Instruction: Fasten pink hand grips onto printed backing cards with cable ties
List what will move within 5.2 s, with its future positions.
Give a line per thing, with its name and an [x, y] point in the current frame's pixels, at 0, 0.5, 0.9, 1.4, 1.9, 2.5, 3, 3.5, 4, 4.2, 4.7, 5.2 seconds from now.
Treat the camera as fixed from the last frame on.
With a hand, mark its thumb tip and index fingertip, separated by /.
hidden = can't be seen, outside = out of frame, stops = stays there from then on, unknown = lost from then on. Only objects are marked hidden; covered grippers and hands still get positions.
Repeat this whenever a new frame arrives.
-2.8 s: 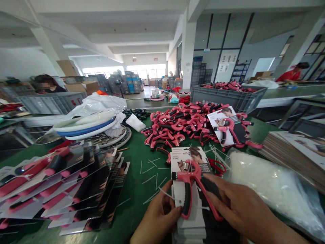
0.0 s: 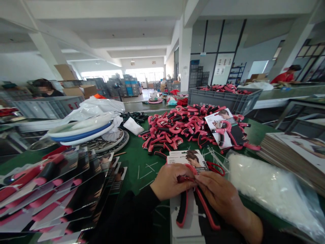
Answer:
pink and black hand grip: [190, 185] [195, 193] [197, 190] [197, 191] [198, 191] [196, 189] [193, 194] [192, 193] [191, 193] [190, 192] [187, 189] [186, 189]
printed backing card: [192, 203] [192, 211] [192, 207] [191, 208] [192, 207] [190, 207] [190, 206] [189, 206] [189, 207] [188, 205] [186, 202] [185, 202]
white cable tie: [195, 180] [199, 192] [196, 191] [202, 199] [203, 195] [204, 200] [205, 204] hidden hidden hidden hidden hidden
white cable tie: [200, 215] [168, 218] [177, 219] [170, 219] [170, 216] [169, 224] [176, 232] [176, 231] [182, 222] [183, 223] [187, 210] [188, 209]
left hand: [197, 185]/[195, 182] [195, 201]/[199, 186] [196, 192]/[197, 182] [199, 196]/[197, 187] [198, 196]/[203, 198] [196, 193]/[199, 190] [170, 227]/[174, 218] [178, 221]/[186, 221] [176, 227]/[174, 228] [171, 212]/[167, 217] [178, 216]/[184, 210] [177, 215]/[183, 209]
right hand: [201, 181]/[193, 179] [210, 190]/[207, 192] [209, 215]/[197, 215] [210, 208]/[207, 213] [211, 204]/[208, 208] [214, 220]/[206, 231] [232, 224]/[214, 227] [228, 230]/[210, 231] [210, 227]/[202, 236] [199, 220]/[195, 228] [191, 212]/[190, 214] [193, 211]/[191, 216]

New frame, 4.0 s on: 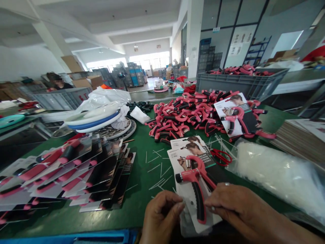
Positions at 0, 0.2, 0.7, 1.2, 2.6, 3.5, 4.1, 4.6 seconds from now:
white cable tie: [186, 200] [187, 200] [191, 190] [192, 189] [197, 200] [222, 182] hidden hidden
left hand: [180, 203]/[179, 204] [176, 191]/[173, 195] [183, 195]/[188, 190] [182, 194]/[187, 189] [199, 204]/[202, 200] [193, 208]/[197, 206] [191, 202]/[198, 185] [198, 205]/[202, 203]
right hand: [212, 205]/[205, 212] [203, 198]/[198, 205] [195, 192]/[194, 194] [197, 192]/[195, 196] [219, 201]/[201, 198] [222, 202]/[224, 213] [200, 199]/[203, 210] [207, 201]/[204, 209]

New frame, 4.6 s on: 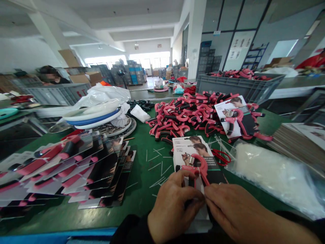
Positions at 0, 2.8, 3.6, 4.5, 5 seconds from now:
red-handled scissors: [220, 156] hidden [212, 168] [211, 173] [214, 188]
left hand: [201, 202]/[204, 199] [191, 182]/[195, 176] [191, 177]/[194, 177] [188, 173]/[192, 174] [176, 192]/[179, 183]

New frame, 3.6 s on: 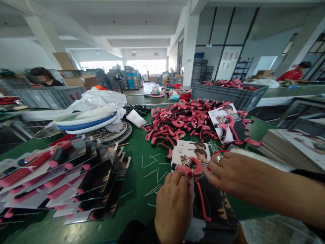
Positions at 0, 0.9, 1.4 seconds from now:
red-handled scissors: [208, 174] [209, 179] [211, 195]
left hand: [188, 183]/[191, 184] [185, 179]/[190, 180] [174, 199]/[176, 190]
right hand: [218, 175]/[207, 174] [214, 173]/[211, 178] [219, 199]/[213, 194]

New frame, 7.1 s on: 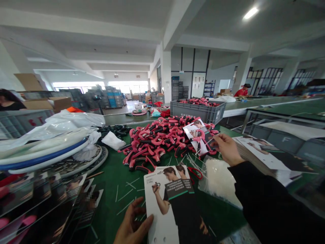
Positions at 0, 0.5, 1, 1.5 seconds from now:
white cable tie: [209, 142] [180, 176] [168, 194] [170, 198]
left hand: [152, 208]/[139, 196] [173, 191]/[177, 200] [165, 198]/[170, 196] [167, 209]/[170, 192]
right hand: [212, 135]/[210, 137] [186, 158]/[187, 163] [180, 183]/[170, 179] [180, 182]/[169, 177]

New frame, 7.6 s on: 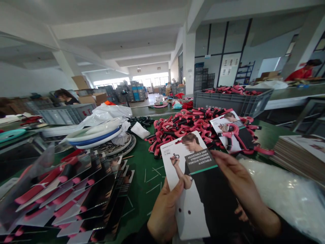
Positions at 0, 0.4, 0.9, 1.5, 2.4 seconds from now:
printed backing card: [196, 186] [193, 186] [193, 185] [193, 184] [199, 196]
white cable tie: hidden hidden hidden [201, 174] [208, 198]
left hand: [183, 178]/[179, 166] [185, 180]/[177, 164] [185, 178]/[177, 162] [184, 175]/[181, 164] [187, 183]/[189, 179]

